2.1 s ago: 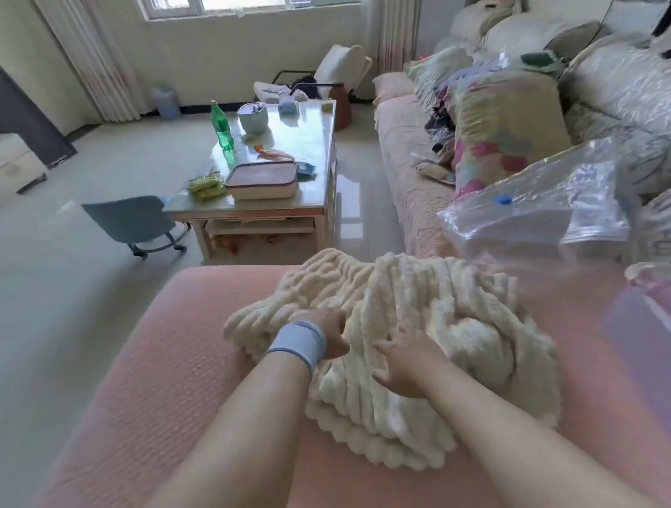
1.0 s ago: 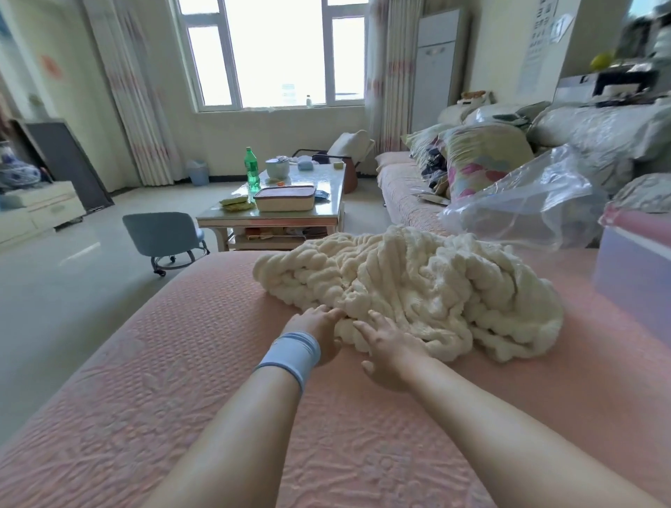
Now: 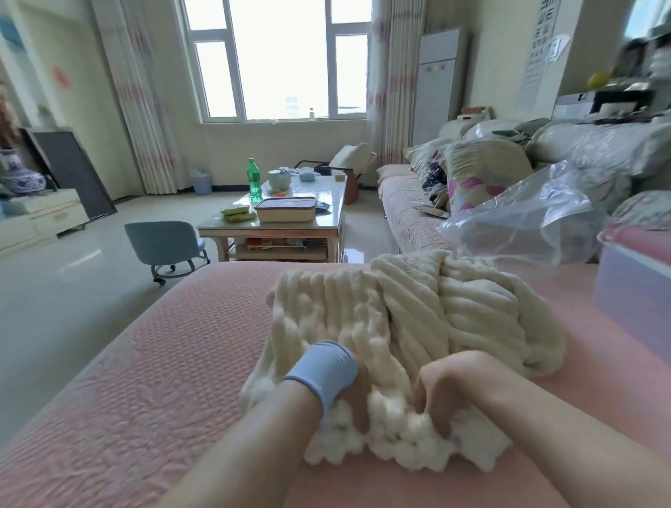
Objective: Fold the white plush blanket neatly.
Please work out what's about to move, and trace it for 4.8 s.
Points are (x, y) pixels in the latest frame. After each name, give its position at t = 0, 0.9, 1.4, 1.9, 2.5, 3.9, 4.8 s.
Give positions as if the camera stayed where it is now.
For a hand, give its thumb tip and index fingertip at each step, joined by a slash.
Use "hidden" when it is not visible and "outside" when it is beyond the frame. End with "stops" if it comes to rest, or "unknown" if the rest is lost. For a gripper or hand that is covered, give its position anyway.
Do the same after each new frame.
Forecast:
white plush blanket: (404, 340) (372, 341) (358, 329) (335, 308) (373, 324) (379, 317) (376, 304)
left hand: (364, 424)/(356, 393) (277, 311)/(267, 273) (241, 287)/(231, 287) (221, 269)/(207, 242) (284, 430)/(291, 359) (282, 351)/(281, 334) (255, 281)/(250, 252)
right hand: (439, 431)/(434, 417) (309, 315)/(302, 301) (288, 312)/(296, 296) (253, 289)/(249, 259) (320, 376)/(316, 359) (325, 352)/(318, 338) (321, 272)/(349, 256)

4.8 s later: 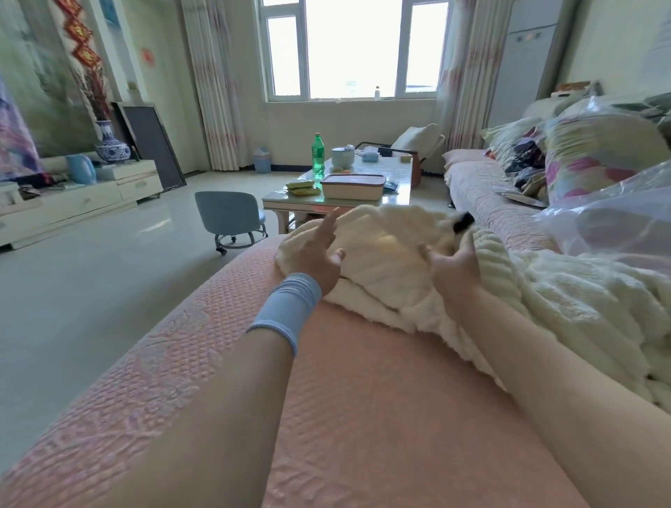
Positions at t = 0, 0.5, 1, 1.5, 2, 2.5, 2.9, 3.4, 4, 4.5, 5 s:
white plush blanket: (493, 293) (477, 304) (480, 293) (475, 307) (456, 319) (446, 344) (447, 345) (461, 352) (452, 353) (454, 351) (441, 352)
left hand: (342, 250)/(337, 216) (351, 310)/(360, 298) (378, 303)/(360, 263) (287, 306)/(308, 303) (272, 371)/(284, 368) (197, 408)/(205, 402) (341, 310)/(360, 307) (364, 342)/(367, 348) (316, 404)/(326, 384) (192, 390)/(176, 375) (232, 447)/(259, 419)
right hand: (420, 247)/(453, 231) (393, 312)/(383, 304) (381, 265)/(381, 266) (366, 322)/(363, 306) (393, 375)/(378, 370) (314, 450)/(310, 445) (437, 339)/(461, 326) (378, 402)/(376, 380) (340, 453)/(324, 430) (363, 475)/(335, 423) (406, 443)/(376, 403)

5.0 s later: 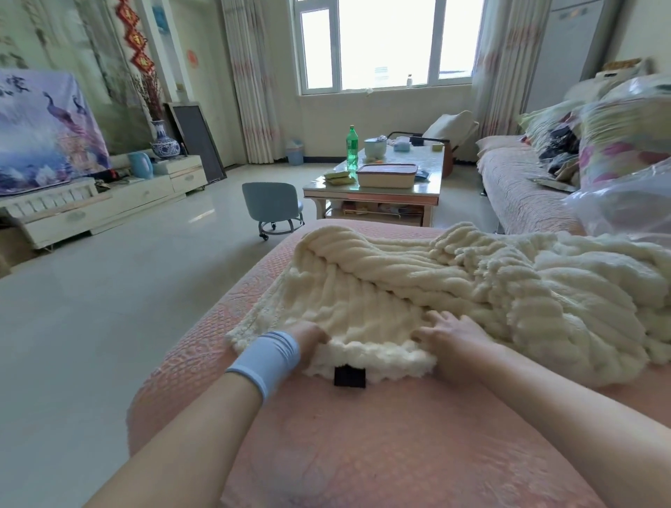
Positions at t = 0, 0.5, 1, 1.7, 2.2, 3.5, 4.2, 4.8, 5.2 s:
white plush blanket: (461, 299) (458, 303) (471, 303) (444, 295) (458, 281) (498, 259) (507, 256) (473, 250) (464, 258)
left hand: (306, 360)/(322, 346) (272, 348)/(279, 341) (275, 349)/(276, 342) (528, 315)/(546, 260) (539, 252)/(562, 212) (589, 250)/(596, 245) (529, 196)/(541, 165) (529, 249)/(542, 235) (540, 294)/(555, 270)
right hand: (433, 363)/(410, 337) (406, 362)/(383, 339) (408, 373)/(384, 345) (570, 298)/(563, 287) (604, 267)/(599, 261) (627, 265)/(631, 259) (581, 211)/(565, 180) (617, 303)/(602, 265) (585, 278)/(581, 266)

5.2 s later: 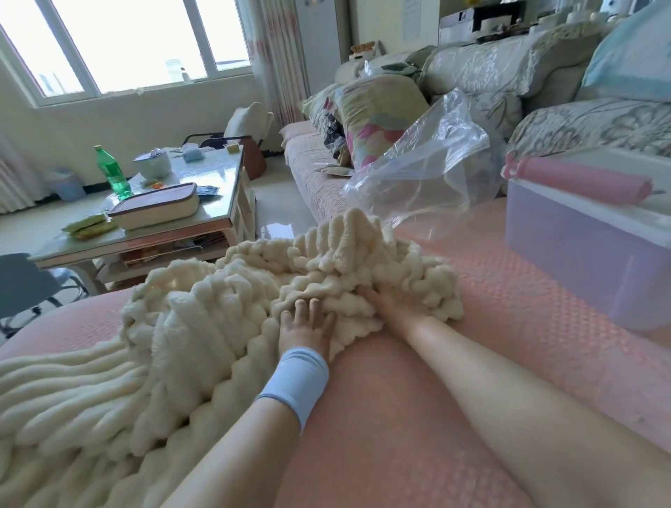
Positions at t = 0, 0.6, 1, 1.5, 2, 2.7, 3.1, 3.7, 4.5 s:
white plush blanket: (220, 340) (235, 406) (267, 416) (304, 407) (301, 463) outside outside outside outside
left hand: (319, 350)/(328, 309) (427, 492)/(429, 460) (465, 471)/(456, 430) (511, 476)/(491, 416) (634, 498)/(631, 468) outside outside (150, 480)/(172, 470) outside/(263, 471)
right hand: (359, 306)/(355, 288) (518, 385)/(501, 381) (519, 450)/(504, 375) (574, 438)/(524, 372) outside/(662, 388) outside outside (223, 442)/(216, 438) (220, 412)/(188, 369)

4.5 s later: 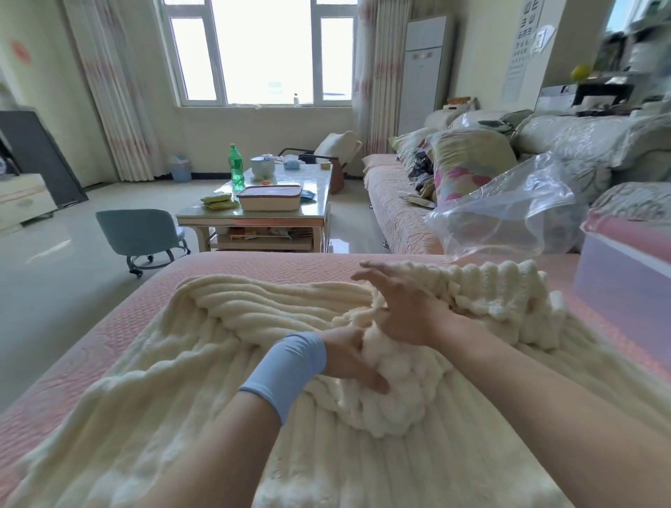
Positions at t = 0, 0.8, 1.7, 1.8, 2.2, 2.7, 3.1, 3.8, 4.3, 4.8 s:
white plush blanket: (356, 388) (376, 405) (373, 411) (369, 405) (350, 315) (333, 312) (324, 332) (313, 334) (322, 324) (316, 279)
left hand: (391, 390)/(382, 360) (379, 372)/(381, 366) (338, 364)/(347, 349) (319, 328)/(316, 325) (285, 172)/(289, 177) (261, 243)/(259, 241) (248, 323)/(232, 312) (223, 278)/(216, 275) (235, 276)/(246, 261) (239, 218)/(237, 197)
right hand: (375, 308)/(352, 284) (478, 373)/(471, 363) (467, 388)/(465, 389) (448, 351)/(449, 353) (373, 192)/(377, 185) (356, 255)/(353, 250) (334, 305)/(336, 305) (299, 271)/(284, 277) (314, 282)/(320, 283) (308, 217)/(312, 198)

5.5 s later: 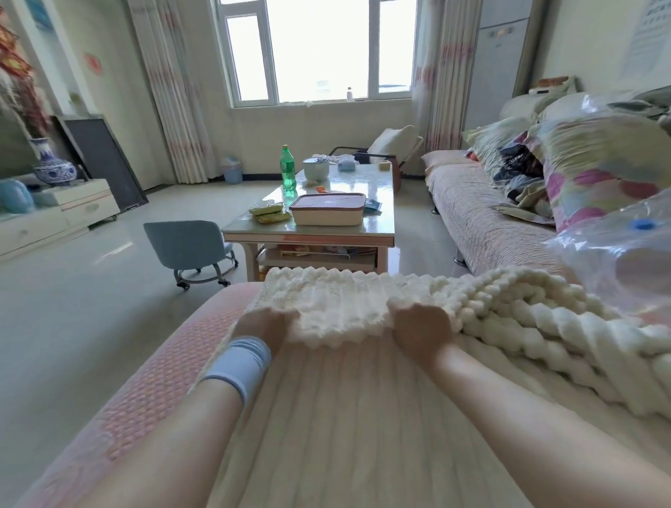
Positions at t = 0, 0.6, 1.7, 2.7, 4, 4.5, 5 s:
white plush blanket: (404, 388) (417, 428) outside outside outside outside outside
left hand: (281, 320)/(298, 312) (237, 411)/(262, 377) outside outside (220, 506)/(251, 455) (190, 505)/(213, 436) (518, 456)/(513, 405)
right hand: (405, 337)/(399, 323) (411, 417)/(378, 375) outside outside (389, 480)/(358, 435) outside/(345, 485) (662, 497)/(618, 432)

